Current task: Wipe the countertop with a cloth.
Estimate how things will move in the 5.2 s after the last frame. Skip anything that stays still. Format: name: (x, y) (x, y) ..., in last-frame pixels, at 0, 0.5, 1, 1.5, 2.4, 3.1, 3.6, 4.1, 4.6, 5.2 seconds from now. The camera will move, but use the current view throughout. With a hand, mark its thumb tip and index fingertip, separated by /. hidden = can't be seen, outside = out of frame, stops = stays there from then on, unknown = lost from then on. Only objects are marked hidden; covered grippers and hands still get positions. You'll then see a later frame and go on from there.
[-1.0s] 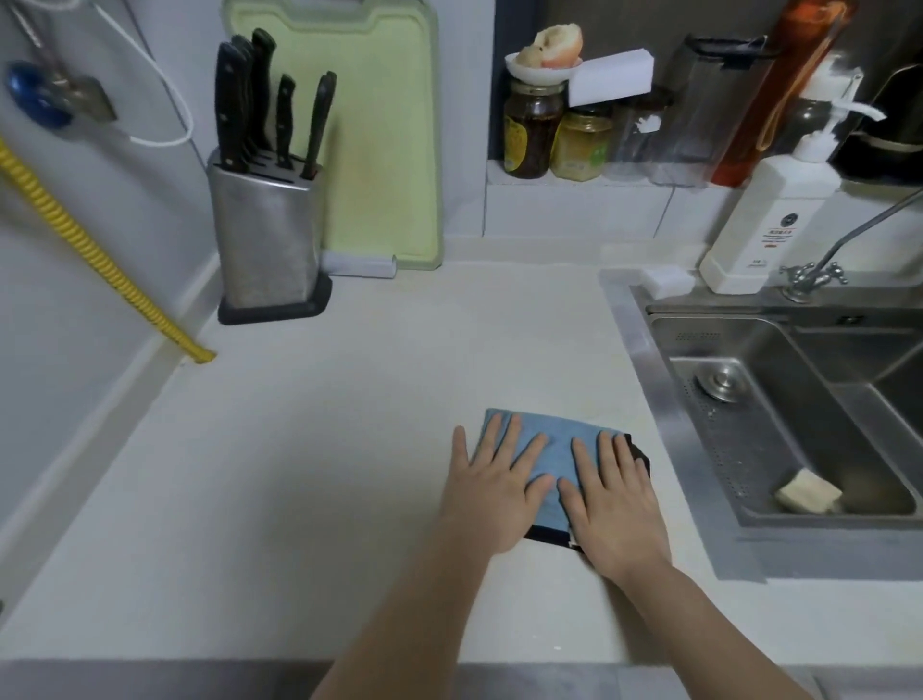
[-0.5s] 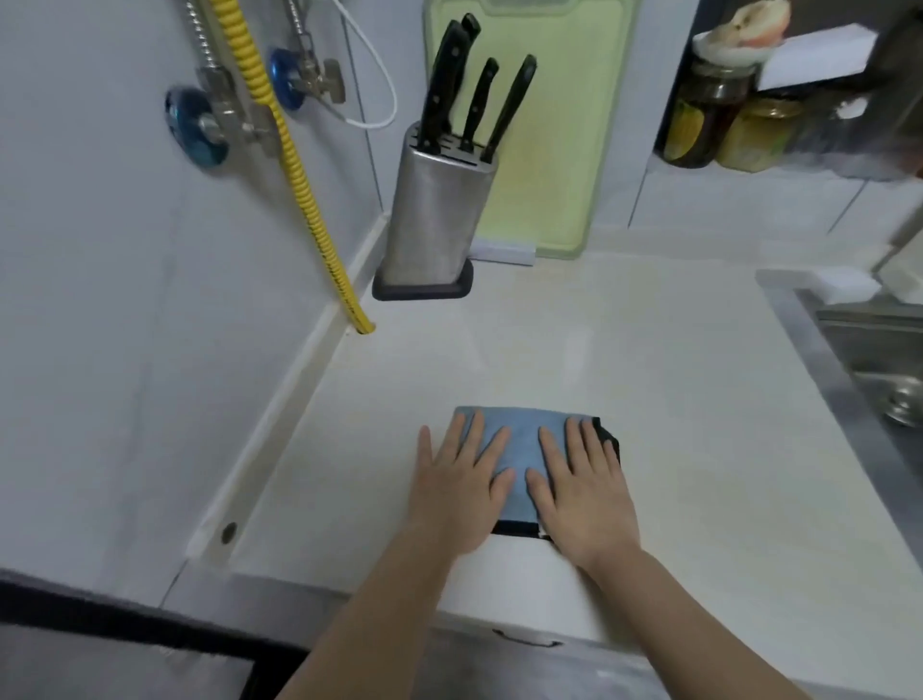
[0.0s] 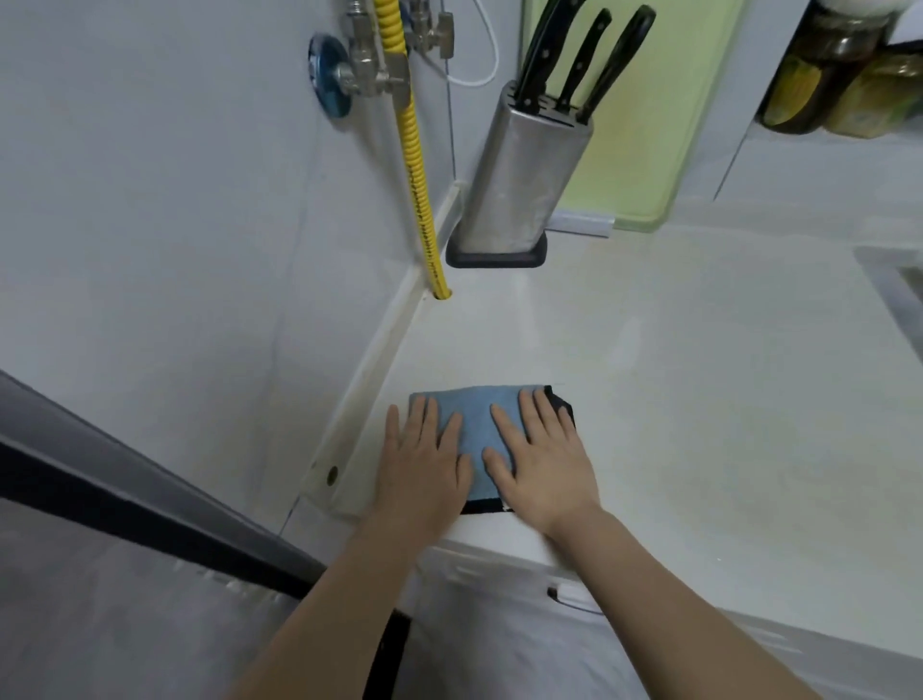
blue cloth with black trim: (482, 445) (561, 487) (815, 555) outside outside outside outside outside hidden outside
left hand: (465, 446)/(452, 398) (570, 497)/(537, 432) (818, 555)/(782, 484) outside outside outside outside outside outside outside
right hand: (488, 444)/(496, 395) (574, 497)/(575, 437) (859, 577)/(852, 505) outside outside outside unknown

